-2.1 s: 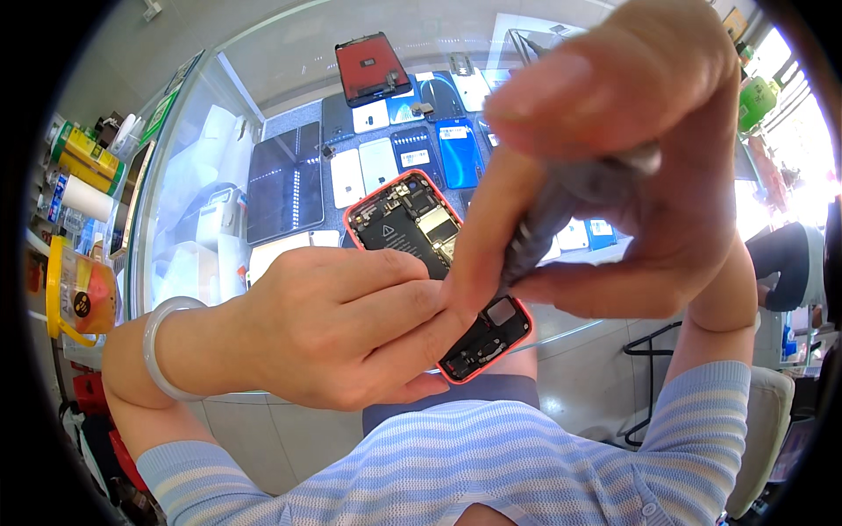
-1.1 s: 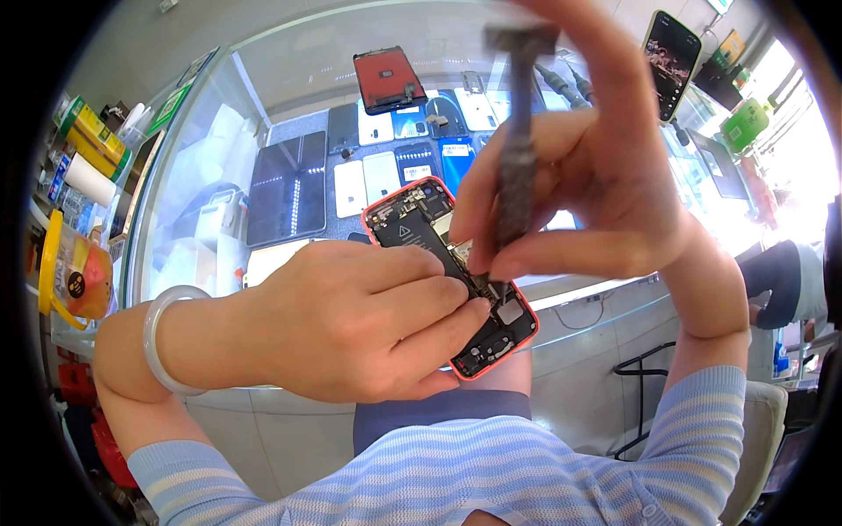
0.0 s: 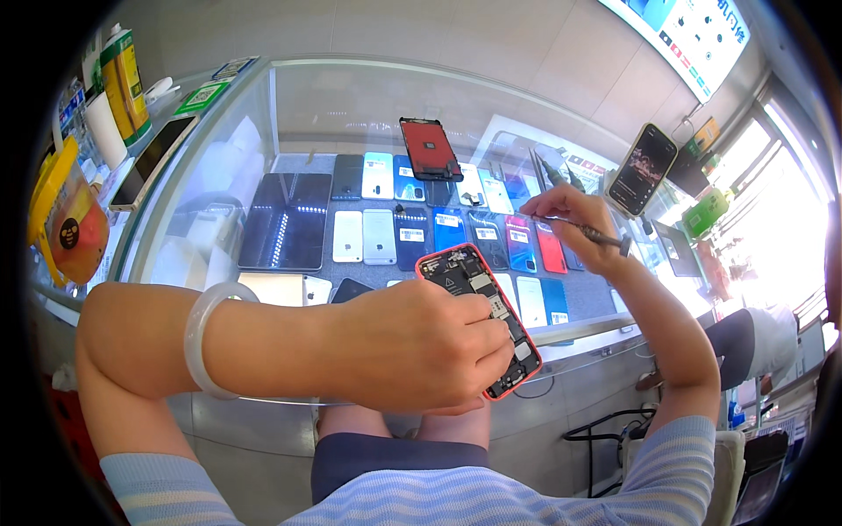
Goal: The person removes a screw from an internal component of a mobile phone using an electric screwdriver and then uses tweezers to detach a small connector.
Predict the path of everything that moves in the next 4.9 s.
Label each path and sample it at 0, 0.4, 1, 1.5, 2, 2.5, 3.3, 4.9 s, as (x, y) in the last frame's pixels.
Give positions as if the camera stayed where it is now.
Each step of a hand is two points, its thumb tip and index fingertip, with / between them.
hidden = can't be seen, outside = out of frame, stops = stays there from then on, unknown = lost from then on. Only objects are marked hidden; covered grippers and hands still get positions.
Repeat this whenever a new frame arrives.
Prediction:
gray precision screwdriver: (585, 231) (574, 245) (590, 230) (607, 209) (588, 230) (545, 229) (573, 242) (584, 255)
left hand: (462, 385)/(496, 349) (462, 390)/(495, 349) (459, 391)/(491, 350) (459, 391)/(495, 347) (454, 393)/(505, 349) (468, 396)/(481, 374) (456, 394)/(468, 377) (455, 393)/(468, 380)
right hand: (555, 225)/(541, 214) (555, 244)/(529, 225) (573, 229)/(532, 224) (591, 176)/(571, 171) (576, 214)/(559, 189) (527, 238)/(514, 225) (565, 258)/(555, 238) (570, 275)/(563, 258)

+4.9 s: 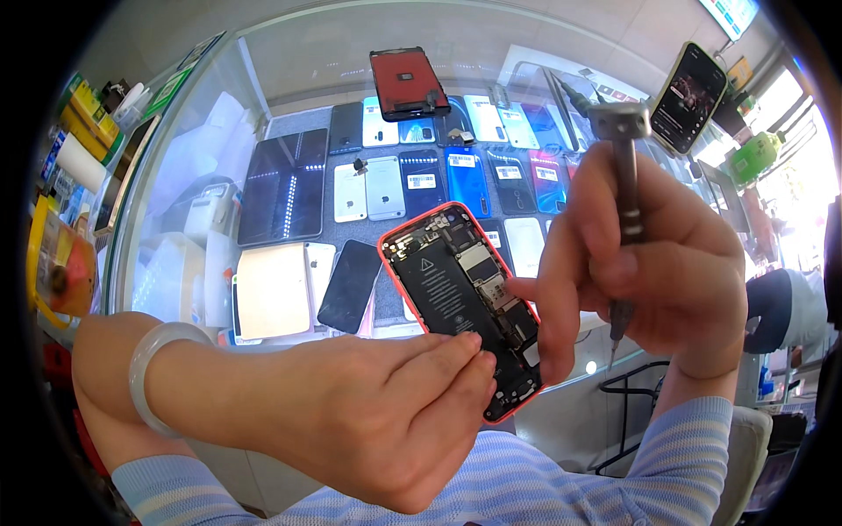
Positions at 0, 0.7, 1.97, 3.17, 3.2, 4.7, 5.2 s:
opened phone with coral-red casing: (463, 308) (470, 309) (479, 338) (465, 345) (466, 346) (460, 346) (459, 343)
gray precision screwdriver: (626, 230) (614, 219) (594, 198) (654, 129) (653, 131) (608, 109) (608, 109)
metal tweezers: (563, 110) (563, 110) (563, 110) (563, 110) (563, 110) (632, 218) (613, 214)
left hand: (444, 402)/(460, 387) (446, 399)/(461, 383) (452, 445)/(471, 408) (470, 454)/(449, 362) (469, 454)/(447, 362) (477, 439)/(439, 370) (490, 452)/(433, 368)
right hand: (601, 264)/(591, 233) (602, 193)/(583, 168) (560, 225)/(547, 201) (650, 136)/(640, 106) (648, 140)/(639, 111) (570, 245)/(621, 153) (550, 260)/(584, 205)

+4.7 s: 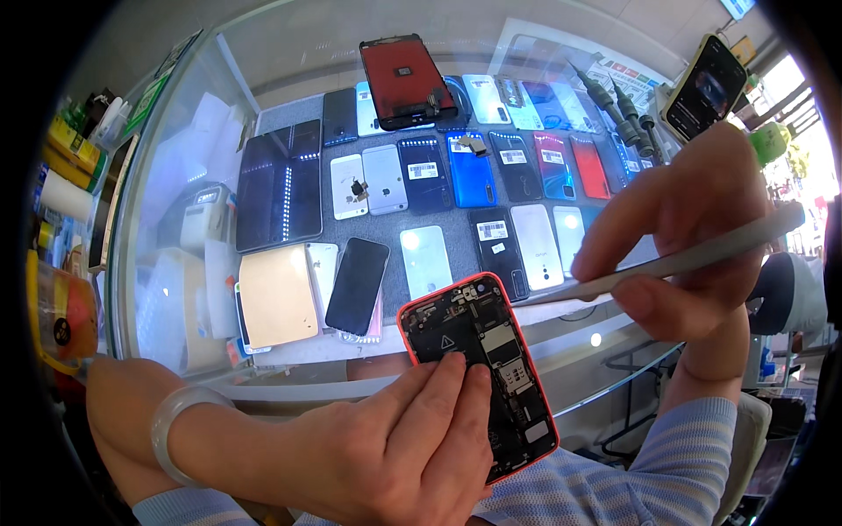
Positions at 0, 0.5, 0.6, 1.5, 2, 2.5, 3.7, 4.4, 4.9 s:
metal tweezers: (664, 266) (646, 244) (648, 244) (606, 191) (653, 270) (629, 254) (586, 239) (631, 263) (652, 300)
left hand: (497, 467)/(458, 401) (509, 480)/(454, 401) (509, 482)/(453, 404) (506, 486)/(453, 401) (502, 481)/(453, 402) (476, 440)/(444, 405) (490, 474)/(454, 399) (497, 473)/(488, 412) (484, 463)/(479, 392)
right hand: (598, 295)/(668, 205) (574, 298)/(617, 248) (572, 299)/(615, 248) (581, 222)/(585, 167) (603, 329)/(632, 265) (582, 327)/(596, 261) (571, 273)/(558, 221) (676, 166)/(617, 169) (561, 339)/(584, 350)

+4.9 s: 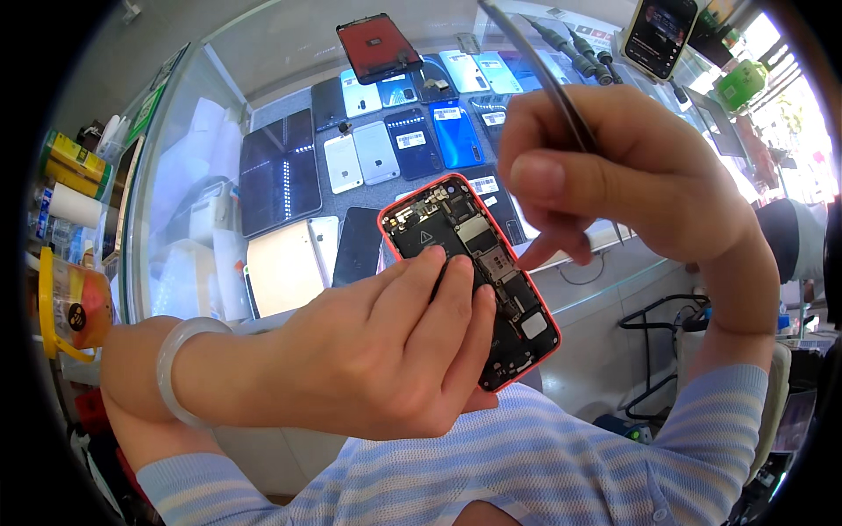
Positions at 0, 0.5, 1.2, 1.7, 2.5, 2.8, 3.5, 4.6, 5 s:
metal tweezers: (566, 112) (644, 234) (630, 291) (627, 285) (615, 249) (617, 260) (617, 313) (596, 374) (582, 370)
left hand: (487, 384)/(468, 297) (483, 382)/(471, 294) (486, 381)/(452, 299) (491, 381)/(454, 297) (499, 381)/(466, 298) (506, 381)/(468, 301) (474, 377)/(457, 286) (501, 385)/(500, 313) (498, 396)/(485, 333)
right hand: (506, 175)/(545, 208) (672, 211)/(647, 219) (589, 297)/(625, 276) (588, 301)/(630, 277) (597, 265)/(625, 222) (603, 272)/(630, 233) (582, 343)/(633, 296) (557, 385)/(591, 366) (552, 381)/(581, 369)

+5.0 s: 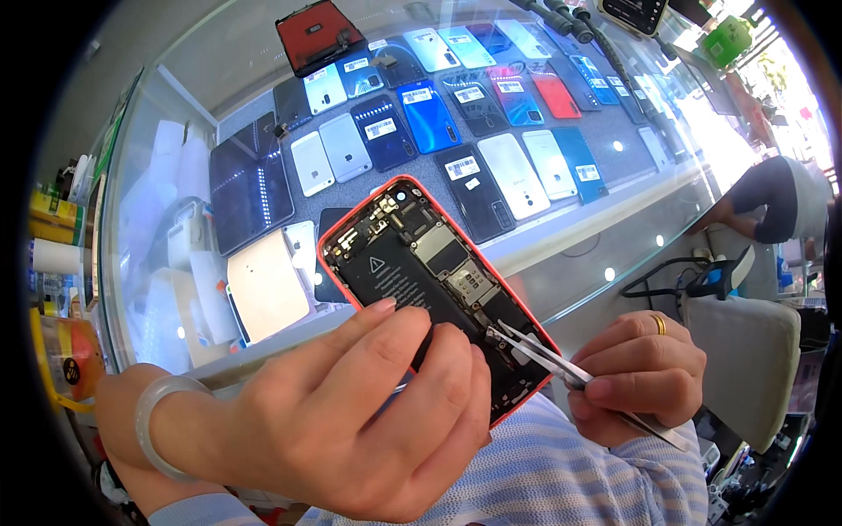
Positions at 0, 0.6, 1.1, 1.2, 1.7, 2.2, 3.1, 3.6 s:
metal tweezers: (585, 381) (598, 372) (560, 379) (558, 386) (546, 383) (563, 381) (611, 238) (608, 245)
left hand: (490, 417)/(466, 353) (470, 408)/(479, 347) (475, 405)/(466, 354) (472, 403)/(459, 354) (483, 395)/(466, 352) (478, 396)/(458, 352) (462, 397)/(455, 346) (477, 417)/(476, 331)
right hand: (553, 395)/(585, 383) (558, 388)/(595, 370) (542, 391)/(561, 391) (536, 391)/(554, 393) (524, 392)/(542, 403) (535, 393)/(561, 398) (539, 315)/(541, 298) (553, 315)/(547, 309)

